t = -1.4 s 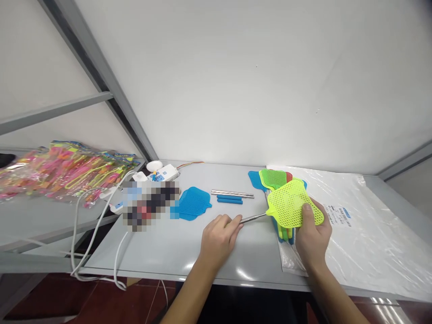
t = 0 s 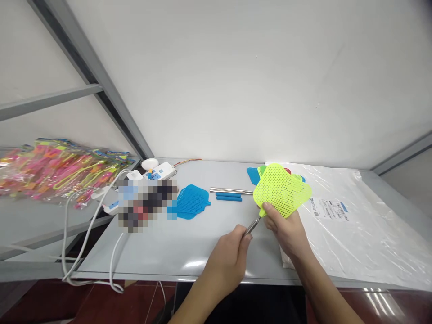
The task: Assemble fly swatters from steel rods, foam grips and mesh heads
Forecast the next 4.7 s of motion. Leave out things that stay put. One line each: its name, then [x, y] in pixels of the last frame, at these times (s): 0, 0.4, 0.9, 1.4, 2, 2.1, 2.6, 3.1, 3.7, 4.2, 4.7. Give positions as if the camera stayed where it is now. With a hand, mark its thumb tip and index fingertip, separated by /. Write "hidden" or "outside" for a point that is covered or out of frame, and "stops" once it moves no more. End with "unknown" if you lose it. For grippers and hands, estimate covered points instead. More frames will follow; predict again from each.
neon yellow fly swatter: [259, 219] [259, 228] [278, 222] [292, 212] [305, 213] [308, 213] [305, 213] [316, 210] [306, 212] [290, 211] [271, 216]
left hand: [250, 236]/[249, 247] [255, 233]/[257, 251] [261, 239]/[260, 255] [247, 241]/[244, 256] [236, 243]/[228, 259] [233, 243]/[223, 259] [230, 244]/[224, 262] [221, 252]/[216, 269] [203, 246]/[207, 250] [169, 253]/[177, 247] [142, 256]/[146, 251]
right hand: [266, 203]/[274, 214] [266, 207]/[271, 213] [276, 211]/[270, 223] [306, 197]/[293, 202] [325, 197]/[317, 207] [329, 197]/[319, 207] [332, 196]/[321, 204] [320, 201]/[310, 211] [296, 205]/[287, 214] [316, 190]/[307, 199] [343, 184]/[337, 192]

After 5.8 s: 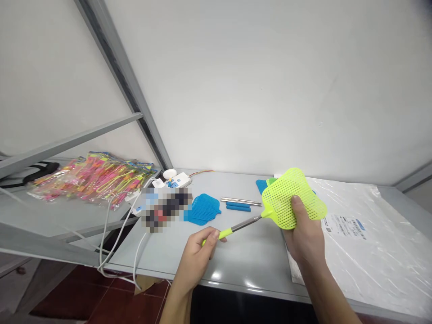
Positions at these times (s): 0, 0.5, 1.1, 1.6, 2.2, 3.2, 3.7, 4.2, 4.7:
neon yellow fly swatter: [259, 218] [277, 195] [299, 209] stops
blue foam grip: [238, 208] [238, 208] [238, 208] [238, 208] [238, 208] [243, 217] [239, 226] [215, 231] [209, 242]
telescopic steel rod: [240, 199] [240, 199] [240, 199] [240, 199] [240, 199] [239, 201] [241, 195] [241, 229] [228, 234]
left hand: [217, 233]/[224, 241] [272, 229]/[274, 227] [295, 234]/[292, 227] [298, 240]/[293, 227] [300, 244]/[299, 227] [243, 224]/[243, 215] [236, 230]/[239, 228] [214, 236]/[217, 229] [203, 247]/[207, 243]
right hand: [296, 195]/[301, 182] [268, 220]/[274, 233] [298, 212]/[302, 225] [294, 213]/[299, 228] [294, 215]/[299, 231] [249, 198]/[251, 201] [248, 193]/[251, 197] [260, 228]/[254, 229] [247, 226]/[244, 229]

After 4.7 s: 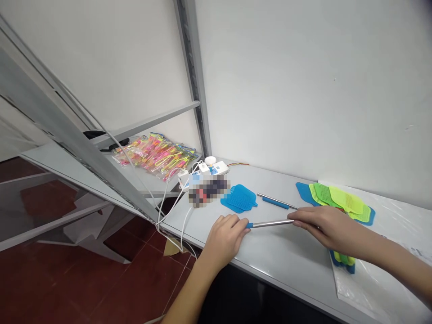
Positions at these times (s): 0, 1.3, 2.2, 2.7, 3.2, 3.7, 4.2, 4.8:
telescopic steel rod: [271, 223] [233, 216] [239, 229] [253, 248] [271, 273] [296, 307] [293, 299] [296, 307]
blue mesh swatter head: [241, 197] [241, 196] [270, 198] [284, 273] [309, 280] [352, 272] [335, 255] [326, 256]
left hand: [246, 228]/[247, 226] [231, 224]/[233, 232] [236, 232]/[239, 249] [271, 282]/[274, 284] [293, 308]/[294, 309] [296, 310]/[307, 308] [291, 302]/[297, 303] [293, 306]/outside
right hand: [296, 221]/[287, 223] [244, 188]/[246, 187] [277, 189]/[273, 189] [299, 282]/[307, 286] [308, 288]/[300, 277] [348, 279]/[349, 293] [336, 265]/[333, 267] [325, 269]/[319, 259]

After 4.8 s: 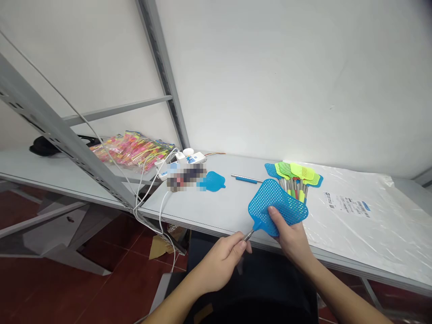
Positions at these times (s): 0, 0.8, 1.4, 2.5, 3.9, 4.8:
blue foam grip: hidden hidden hidden [168, 283] hidden [232, 246]
telescopic steel rod: [246, 238] [257, 232] [279, 222] [299, 227] [319, 220] [333, 223]
blue mesh swatter head: [277, 207] [294, 195] [365, 173] [427, 185] hidden hidden
left hand: [246, 240]/[252, 256] [248, 241]/[242, 263] [242, 247]/[233, 266] [242, 252]/[231, 263] [226, 245]/[216, 254] [238, 244]/[235, 256]
right hand: [270, 210]/[269, 207] [277, 208]/[272, 212] [305, 201]/[296, 211] [357, 196]/[346, 202] [339, 204]/[325, 211] [275, 230]/[262, 234]

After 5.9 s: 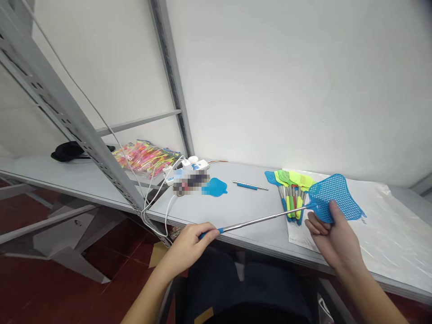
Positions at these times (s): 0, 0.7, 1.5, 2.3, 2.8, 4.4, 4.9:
blue foam grip: [209, 234] [247, 217] hidden hidden [293, 199] hidden hidden
telescopic steel rod: [263, 220] [268, 214] [297, 181] [293, 183] hidden hidden hidden
blue mesh swatter head: [333, 200] [313, 207] [303, 170] [292, 174] stops
blue foam grip: [247, 186] [247, 186] [247, 186] [247, 186] [247, 186] [237, 205] [233, 208]
telescopic steel rod: [250, 185] [250, 185] [250, 185] [250, 185] [250, 185] [256, 202] [234, 218]
left hand: [218, 230]/[217, 242] [256, 215]/[253, 225] [295, 188]/[295, 190] [297, 199]/[295, 201] [265, 189]/[265, 191] [235, 206]/[235, 208] [224, 222]/[224, 226]
right hand: [333, 199]/[334, 218] [306, 206]/[307, 217] [298, 186]/[291, 185] [303, 188]/[293, 188] [276, 184]/[272, 188] [264, 201]/[264, 200] [231, 216]/[238, 219]

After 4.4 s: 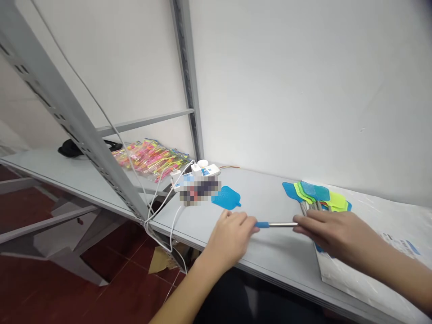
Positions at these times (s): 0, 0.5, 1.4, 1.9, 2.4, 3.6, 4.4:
blue foam grip: [257, 225] [251, 228] [241, 234] hidden hidden hidden hidden
telescopic steel rod: [282, 225] [251, 240] [243, 194] [279, 246] [317, 289] [303, 272] [297, 264]
blue mesh swatter head: [226, 197] [226, 197] [235, 190] [341, 216] [413, 260] [377, 248] [358, 248]
left hand: [257, 228]/[256, 230] [242, 248]/[242, 253] [237, 195]/[246, 209] [274, 259]/[280, 252] [321, 308]/[320, 292] [305, 278]/[313, 276] [303, 269]/[312, 268]
right hand: [297, 228]/[295, 225] [252, 241]/[259, 244] [235, 190]/[240, 193] [342, 212]/[339, 214] [412, 264]/[392, 240] [364, 247]/[355, 227] [318, 256]/[316, 270]

